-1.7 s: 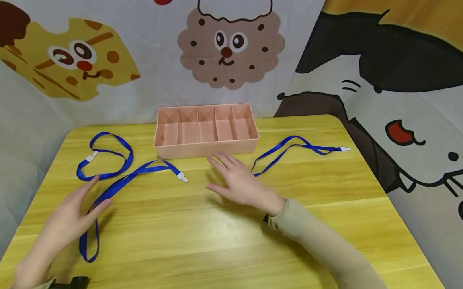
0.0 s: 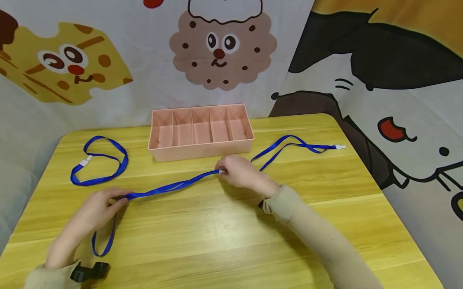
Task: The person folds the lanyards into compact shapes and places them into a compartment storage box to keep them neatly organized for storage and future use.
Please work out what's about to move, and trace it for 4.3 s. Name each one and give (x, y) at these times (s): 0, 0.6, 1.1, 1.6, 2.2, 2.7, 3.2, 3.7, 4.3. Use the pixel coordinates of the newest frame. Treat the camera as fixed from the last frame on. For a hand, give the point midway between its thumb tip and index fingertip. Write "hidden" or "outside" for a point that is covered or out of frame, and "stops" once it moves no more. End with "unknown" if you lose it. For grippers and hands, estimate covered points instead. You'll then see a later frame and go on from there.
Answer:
blue lanyard with white clip: (156, 192) (186, 178) (195, 173) (197, 175) (200, 174) (202, 170) stops
left hand: (130, 198) (156, 186) (168, 175) (169, 181) (173, 177) (173, 176) (176, 174) (177, 178) (181, 177)
right hand: (219, 174) (254, 168) (260, 162) (262, 162) (261, 161) (262, 156) (265, 161) stops

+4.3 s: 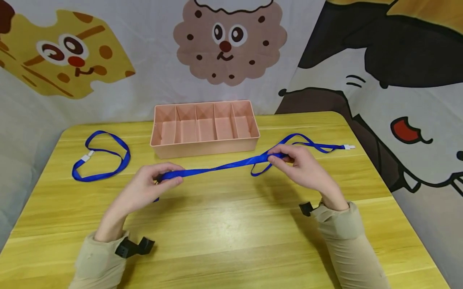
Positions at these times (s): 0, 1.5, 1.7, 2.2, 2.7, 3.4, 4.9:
blue lanyard with white clip: (210, 169) (219, 174) (222, 171) (229, 164) (232, 151) (240, 134) (244, 154)
left hand: (184, 177) (188, 180) (190, 185) (199, 183) (223, 185) (238, 161) (221, 173)
right hand: (270, 160) (281, 154) (283, 148) (279, 129) (258, 117) (269, 95) (300, 129)

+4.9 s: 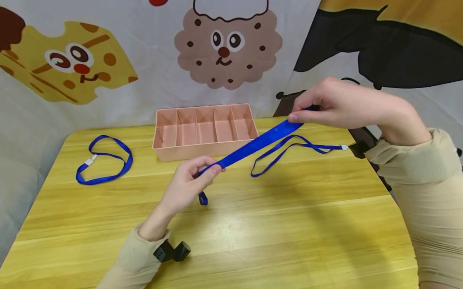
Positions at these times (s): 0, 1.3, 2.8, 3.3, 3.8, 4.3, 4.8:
blue lanyard with white clip: (242, 153) (239, 155) (221, 162) (220, 161) (221, 164) (220, 162) (222, 167)
right hand: (296, 127) (282, 114) (241, 161) (228, 166) (227, 155) (226, 153) (222, 162)

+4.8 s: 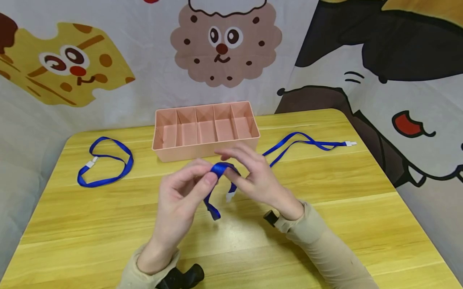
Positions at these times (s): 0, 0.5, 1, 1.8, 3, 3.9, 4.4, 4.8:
blue lanyard with white clip: (220, 169) (218, 166) (216, 160) (215, 173) (230, 159) (243, 151) (247, 149) (247, 148)
left hand: (219, 175) (218, 172) (216, 161) (217, 156) (220, 149) (244, 165) (253, 170) (248, 166)
right hand: (221, 163) (231, 166) (223, 163) (218, 173) (231, 160) (249, 146) (253, 144) (253, 142)

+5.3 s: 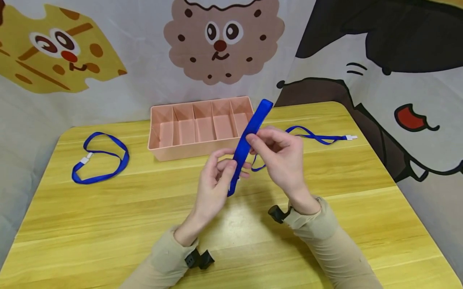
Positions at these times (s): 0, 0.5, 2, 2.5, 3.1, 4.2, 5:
right hand: (251, 139) (251, 138) (246, 140) (245, 141) (248, 131) (240, 141) (242, 139)

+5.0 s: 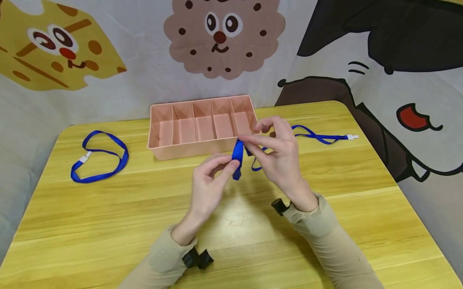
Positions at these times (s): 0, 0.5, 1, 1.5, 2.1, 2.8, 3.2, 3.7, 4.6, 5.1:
blue lanyard with white clip: (238, 153) (231, 159) (230, 162) (226, 165) (219, 173) (213, 173) (215, 173) (231, 155) stops
left hand: (239, 162) (233, 161) (229, 161) (227, 161) (220, 155) (216, 150) (219, 151) (224, 152) stops
right hand: (243, 139) (240, 142) (237, 144) (230, 151) (223, 165) (219, 166) (218, 169) (232, 152) stops

